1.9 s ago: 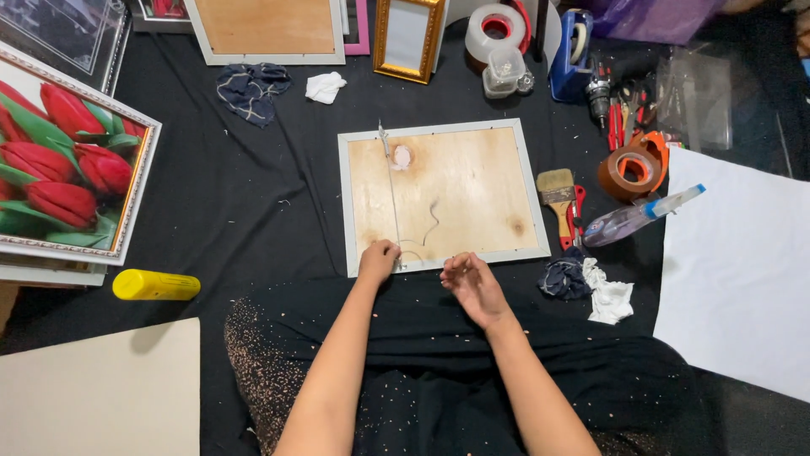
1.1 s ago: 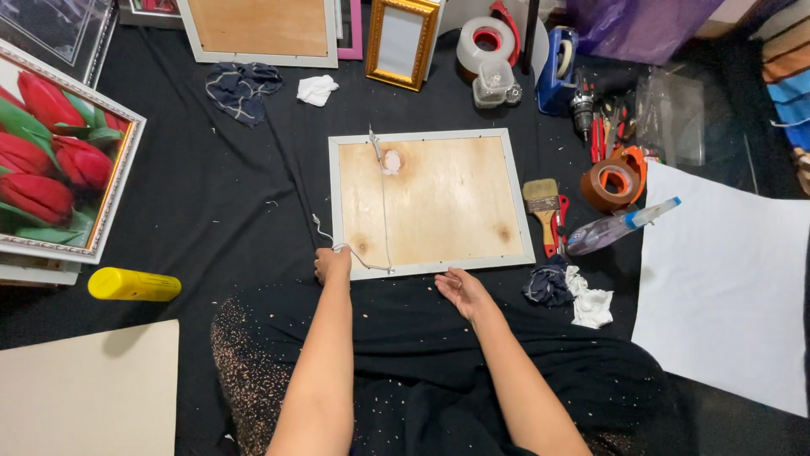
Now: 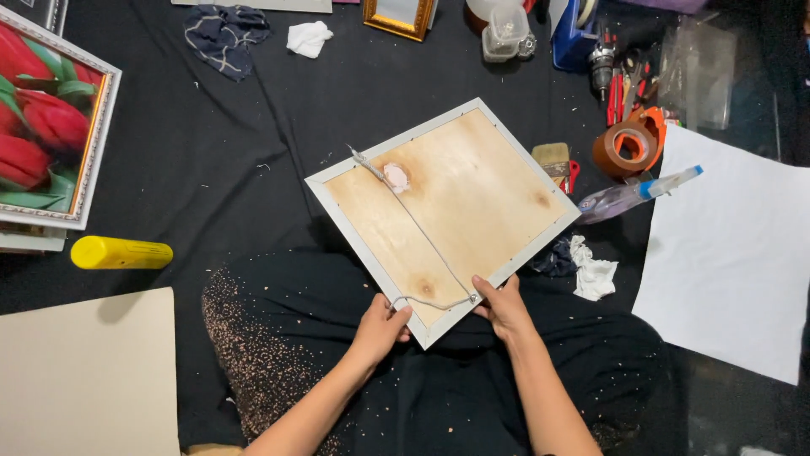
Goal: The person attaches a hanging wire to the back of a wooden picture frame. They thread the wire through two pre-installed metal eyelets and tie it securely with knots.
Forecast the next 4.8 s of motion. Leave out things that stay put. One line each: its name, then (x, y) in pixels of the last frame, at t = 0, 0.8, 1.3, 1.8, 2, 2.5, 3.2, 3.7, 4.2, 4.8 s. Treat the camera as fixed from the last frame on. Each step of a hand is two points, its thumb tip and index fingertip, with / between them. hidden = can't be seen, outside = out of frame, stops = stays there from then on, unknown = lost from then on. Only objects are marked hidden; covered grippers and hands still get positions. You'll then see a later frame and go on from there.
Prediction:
white picture frame with wooden back: (444, 215) (444, 218) (420, 225) (368, 208) (349, 210) (343, 206) (349, 186) (410, 167) (405, 164) (402, 160)
gray hanging wire: (427, 237) (432, 251) (422, 257) (404, 240) (392, 235) (395, 231) (412, 188) (461, 162) (456, 157) (452, 156)
left hand: (409, 305)/(401, 310) (403, 151)/(385, 158) (367, 174)/(362, 178) (304, 210)/(297, 216) (294, 224)/(286, 228) (299, 219)/(290, 224) (348, 227)/(334, 230) (429, 233)/(428, 238) (418, 232)/(410, 241) (434, 236)/(446, 227)
right hand: (470, 274)/(507, 270) (475, 277)/(494, 266) (480, 276)/(489, 255) (437, 201)/(458, 194) (419, 191)/(436, 182) (431, 283)/(425, 296) (431, 269)/(450, 254) (503, 243)/(520, 228) (482, 251)/(485, 240) (450, 243)/(455, 246)

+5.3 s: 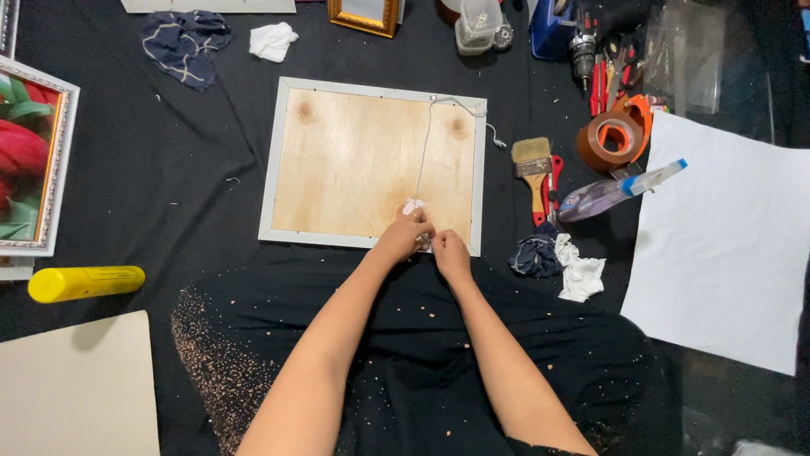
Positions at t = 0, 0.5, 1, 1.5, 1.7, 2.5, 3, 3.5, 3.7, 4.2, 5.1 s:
left hand: (424, 245)/(430, 237) (423, 248)/(432, 240) (427, 245)/(431, 238) (427, 243)/(423, 237) (400, 232)/(394, 221) (425, 244)/(420, 243) (422, 242)/(421, 235) (421, 240)/(423, 232) (418, 239)/(419, 232) (418, 244)/(427, 235) (424, 253)/(420, 242)
right hand: (436, 238)/(436, 241) (448, 242)/(446, 235) (441, 251)/(438, 228) (437, 252)/(440, 231) (435, 250)/(433, 237) (430, 251)/(435, 251) (436, 241)/(435, 239) (428, 249)/(428, 242) (427, 248)/(428, 244) (434, 241)/(434, 241) (432, 251)/(435, 224)

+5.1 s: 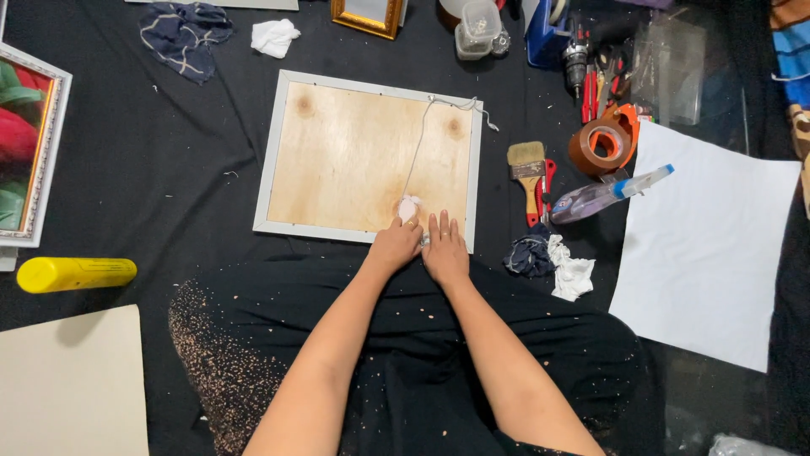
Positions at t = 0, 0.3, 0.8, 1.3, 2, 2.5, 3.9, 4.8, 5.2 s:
left hand: (421, 246)/(417, 235) (414, 241)/(409, 234) (398, 227)/(396, 227) (409, 228)/(411, 223) (420, 238)/(417, 236) (420, 239)/(416, 236) (404, 239)/(399, 245) (411, 236)/(407, 244) (415, 243)/(409, 226)
right hand: (428, 244)/(432, 217) (424, 246)/(429, 219) (418, 242)/(417, 228) (425, 224)/(432, 222) (448, 215)/(444, 216) (443, 219)/(441, 220) (436, 222)/(432, 221) (413, 233)/(416, 227) (422, 224)/(419, 221)

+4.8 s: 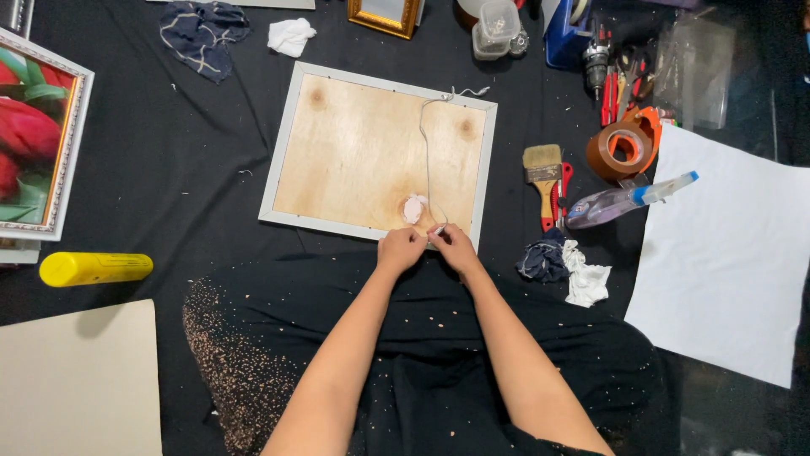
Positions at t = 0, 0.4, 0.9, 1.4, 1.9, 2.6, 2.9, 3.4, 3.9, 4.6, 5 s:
gray hanging wire: (428, 156) (429, 156) (430, 157) (431, 158) (432, 160) (428, 157) (428, 156) (434, 162) (446, 163) stops
left hand: (423, 239)/(419, 247) (427, 246)/(421, 229) (427, 242)/(423, 235) (420, 232)/(419, 234) (411, 241)/(415, 229) (425, 243)/(421, 238) (423, 241)/(420, 241) (421, 248)/(424, 243) (440, 244)/(436, 237) (435, 248)/(442, 242) (394, 215)/(372, 199)
right hand: (425, 236)/(428, 230) (434, 227)/(431, 224) (434, 222)/(432, 221) (439, 223)/(434, 221) (441, 224)/(438, 220) (437, 222)/(436, 222) (440, 222)/(438, 223) (452, 224)/(445, 227) (462, 220)/(460, 216) (436, 227)/(436, 226) (455, 224)/(448, 225)

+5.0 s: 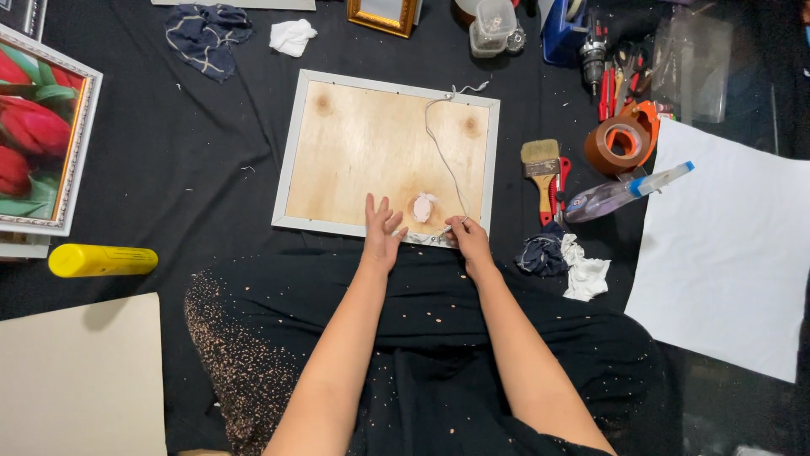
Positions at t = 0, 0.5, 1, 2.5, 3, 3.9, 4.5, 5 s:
gray hanging wire: (444, 161) (445, 161) (442, 163) (425, 163) (435, 163) (432, 162) (436, 164) (442, 165)
left hand: (392, 209)/(371, 195) (436, 243)/(436, 229) (442, 252)/(443, 235) (418, 212)/(429, 214) (434, 252)/(436, 238) (437, 231)/(437, 233) (412, 214)/(401, 195) (434, 231)/(429, 228)
right hand: (453, 219)/(446, 220) (457, 216)/(456, 222) (461, 220)/(462, 221) (435, 241)/(436, 234) (451, 236)/(452, 246) (463, 225)/(458, 229) (432, 236)/(438, 228) (437, 241)/(439, 235)

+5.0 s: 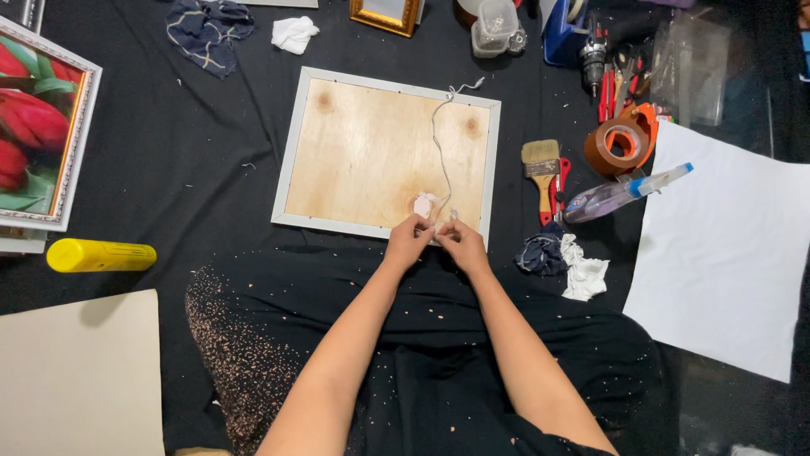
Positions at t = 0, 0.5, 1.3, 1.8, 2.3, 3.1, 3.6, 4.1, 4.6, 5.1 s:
left hand: (435, 229)/(429, 227) (434, 239)/(438, 228) (429, 228)/(430, 222) (435, 236)/(434, 222) (435, 224)/(428, 222) (424, 222)/(419, 225) stops
right hand: (437, 239)/(439, 234) (433, 234)/(436, 226) (439, 227)/(453, 217) (453, 228)/(454, 220) (441, 228)/(441, 231) (440, 235)/(439, 222) (440, 233)/(442, 238) (475, 211)/(466, 229) (434, 236)/(434, 231) (429, 239)/(432, 230)

